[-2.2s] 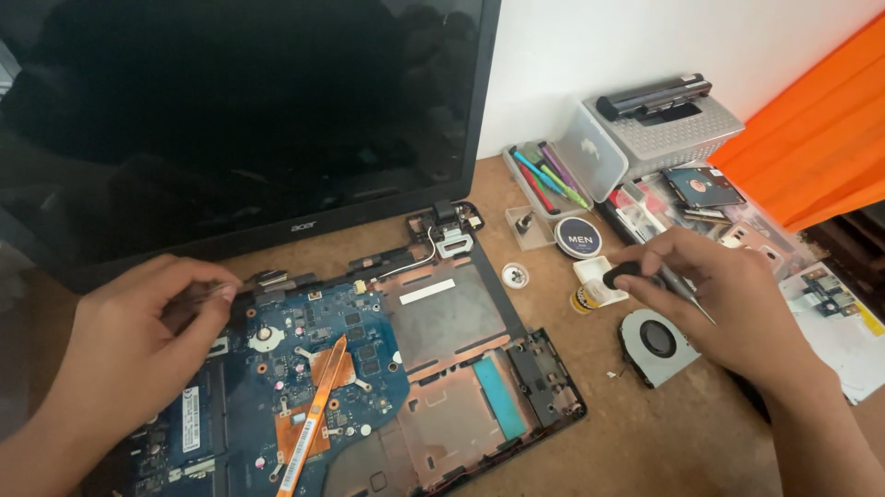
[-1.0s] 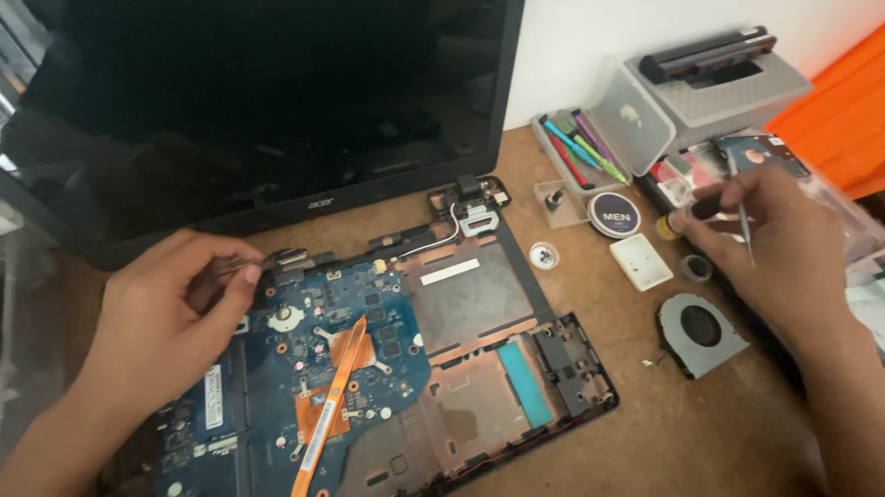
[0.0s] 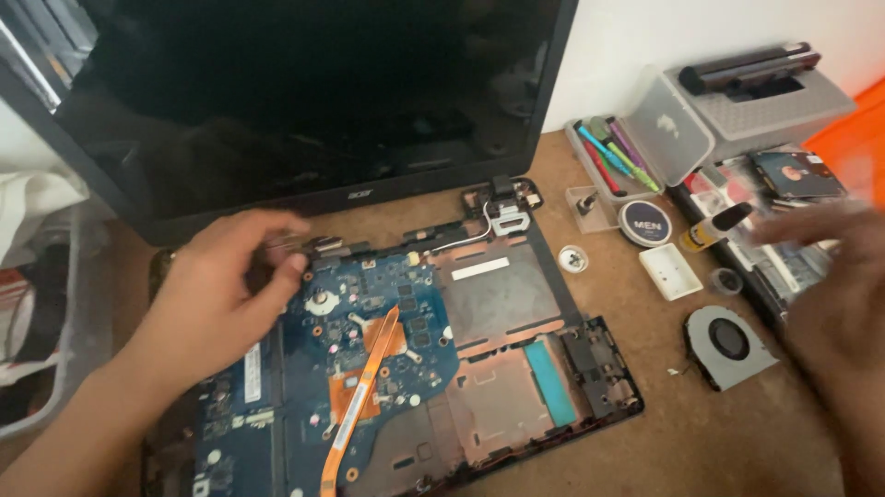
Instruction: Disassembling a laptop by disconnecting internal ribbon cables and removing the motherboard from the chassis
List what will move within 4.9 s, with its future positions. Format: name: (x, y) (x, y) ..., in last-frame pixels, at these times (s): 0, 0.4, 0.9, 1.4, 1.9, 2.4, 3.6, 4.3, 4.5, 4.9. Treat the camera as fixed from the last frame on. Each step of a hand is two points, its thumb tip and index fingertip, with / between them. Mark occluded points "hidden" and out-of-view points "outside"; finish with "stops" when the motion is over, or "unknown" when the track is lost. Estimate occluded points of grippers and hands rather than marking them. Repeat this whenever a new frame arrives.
metal tweezers: (288, 243) (367, 231) (391, 236) (394, 242) hidden hidden (375, 218) (456, 237) (486, 256) (540, 288)
thin metal spudger: (662, 249) (547, 262) (505, 279) (489, 286) (486, 289) (487, 290) (520, 225) (497, 215) (526, 350) (496, 422)
left hand: (298, 260)/(305, 235) (346, 247)/(384, 213) (382, 239)/(397, 234) (386, 243)/(398, 241) (383, 232)/(392, 238) (378, 244)/(380, 255) (395, 228)/(391, 182) (369, 241)/(359, 193) (279, 287)/(249, 261) (268, 271)/(242, 261)
right hand: (838, 292)/(771, 250) (523, 239)/(490, 243) (457, 273)/(465, 272) (448, 281)/(454, 282) (446, 281)/(448, 284) (449, 285)/(445, 278) (483, 222)/(477, 216) (461, 291)/(503, 302) (505, 344)/(510, 342) (523, 427)/(495, 452)

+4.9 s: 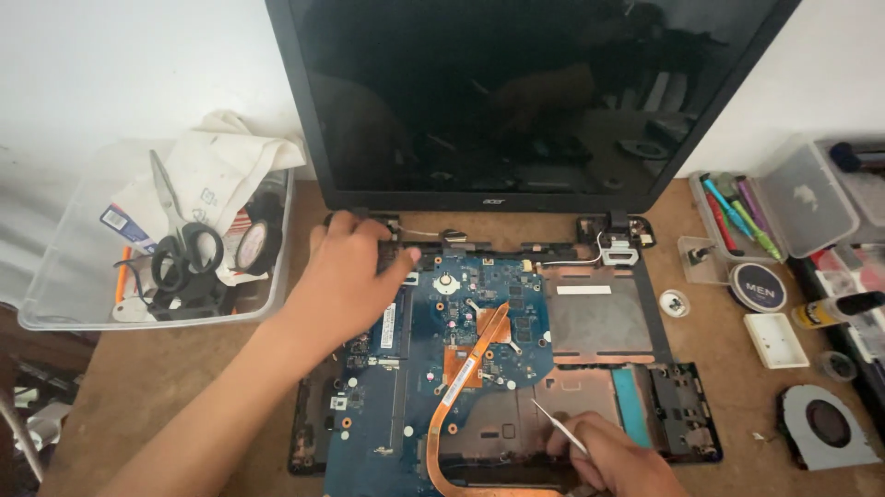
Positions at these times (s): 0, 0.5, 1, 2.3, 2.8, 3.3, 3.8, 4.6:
metal tweezers: (638, 322) (683, 368) (694, 360) (537, 234) (536, 232) (505, 214) stops
thin metal spudger: (563, 429) (695, 319) (709, 317) (581, 238) (618, 247) (595, 305) (582, 313) (578, 312)
left hand: (410, 250)/(386, 236) (390, 263)/(365, 236) (390, 250)/(360, 235) (548, 254)/(552, 253) (542, 254)/(550, 248) (515, 237)/(522, 229) stops
right hand: (588, 441)/(556, 456) (653, 352)/(683, 365) (661, 339)/(713, 376) (546, 275)/(580, 285) (555, 269)/(594, 281) (565, 304)/(567, 300) (547, 298)/(553, 297) (546, 296)/(550, 294)

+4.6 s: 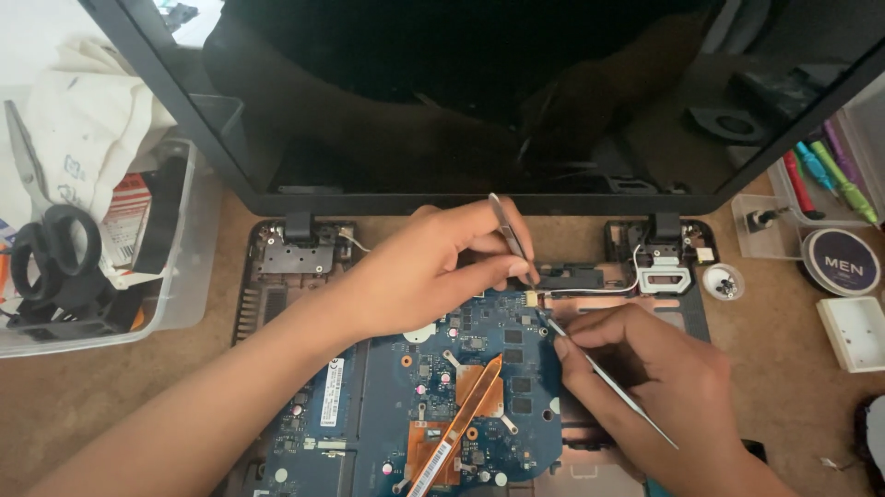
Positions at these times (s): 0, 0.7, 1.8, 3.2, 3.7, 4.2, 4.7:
metal tweezers: (513, 239) (519, 247) (514, 240) (514, 239) (525, 264) (523, 259) (521, 253)
left hand: (522, 270)/(529, 260) (529, 272)/(532, 270) (526, 272)/(526, 266) (524, 268)/(530, 260) (524, 282)/(538, 279) stops

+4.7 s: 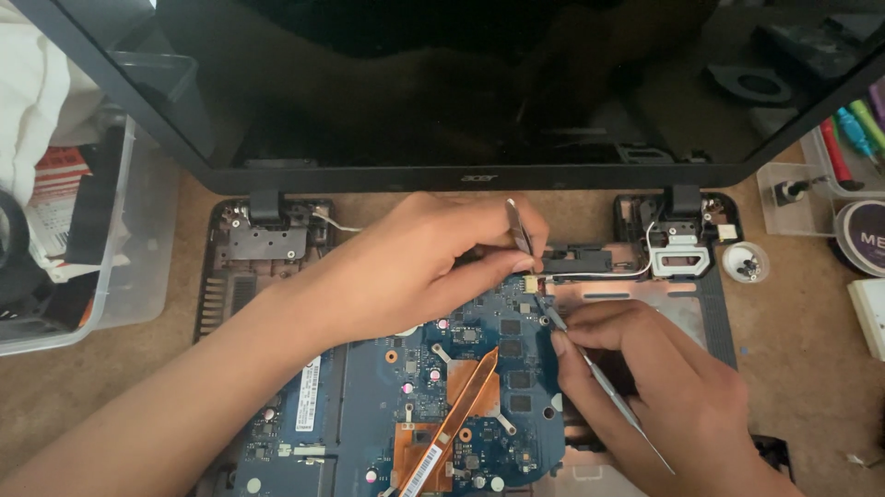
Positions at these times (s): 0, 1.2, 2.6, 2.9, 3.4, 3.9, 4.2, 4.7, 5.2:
metal tweezers: (521, 235) (545, 240) (776, 325) (725, 304) (845, 340) (772, 377) (671, 340) (653, 344) (632, 381)
thin metal spudger: (604, 384) (600, 382) hidden (602, 408) (608, 347) (630, 371) (522, 225) (494, 214) (494, 216)
left hand: (524, 265)/(537, 258) (540, 267)/(531, 265) (576, 348)/(622, 388) (606, 457)/(599, 419) (532, 406)/(521, 407) (569, 426)/(574, 413) (549, 274)/(560, 267) (528, 266)/(539, 255) (526, 268)/(540, 256)
right hand: (564, 347)/(569, 349) (563, 353)/(570, 352) outside/(676, 243) (879, 215)/(680, 215) (714, 311)/(725, 281) (621, 363)/(606, 338) (746, 278)/(606, 320) (581, 326)/(582, 312) (569, 347)/(561, 338)

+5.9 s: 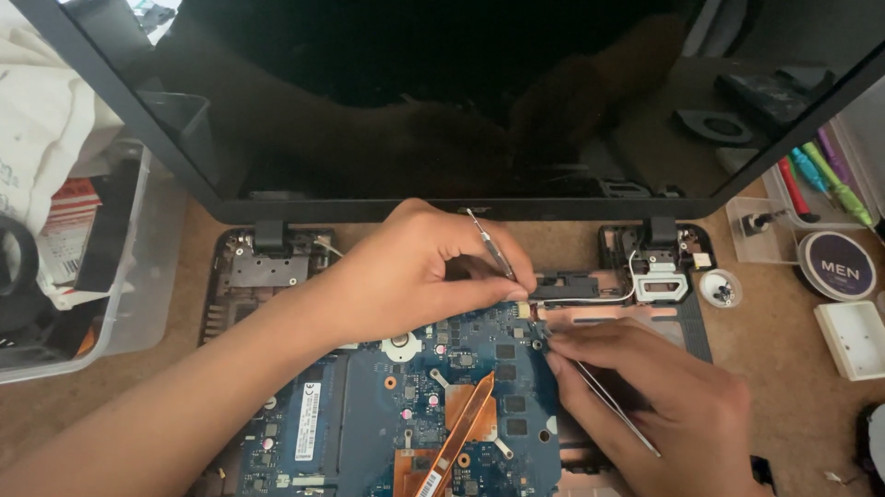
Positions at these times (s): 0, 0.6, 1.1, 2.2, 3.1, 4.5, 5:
metal tweezers: (606, 398) (601, 388) (599, 388) (595, 390) (593, 392) (594, 378) (593, 377)
thin metal spudger: (498, 254) (502, 255) (499, 253) (512, 218) (507, 215) stops
left hand: (521, 295)/(533, 288) (522, 294)/(535, 287) (523, 292)/(533, 283) (529, 270)/(528, 262) (528, 266)/(525, 253) stops

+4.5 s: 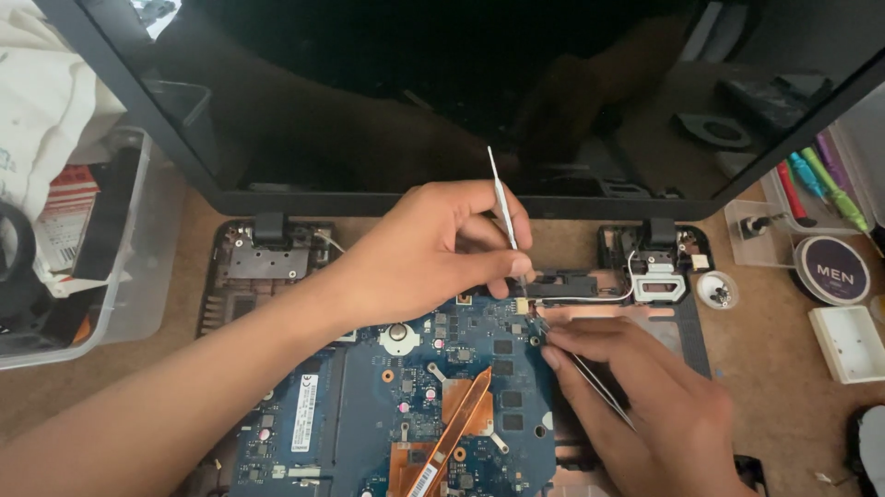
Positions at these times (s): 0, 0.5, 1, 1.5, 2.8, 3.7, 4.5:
metal tweezers: (592, 378) (591, 376) (592, 375) (589, 377) (608, 276) (595, 242) (581, 240)
thin metal spudger: (506, 218) (506, 220) (504, 217) (505, 219) (473, 219) (498, 290) (502, 295)
left hand: (532, 265)/(525, 250) (530, 265)/(527, 252) (531, 264)/(523, 253) (532, 265)/(525, 252) (445, 260)/(451, 278) (475, 327)/(446, 306) (477, 332)/(450, 307)
right hand: (555, 356)/(553, 338) (556, 356)/(553, 335) (558, 356)/(554, 335) (560, 357)/(553, 337) (560, 298)/(550, 294) (557, 278)/(540, 286) (551, 272)/(530, 288)

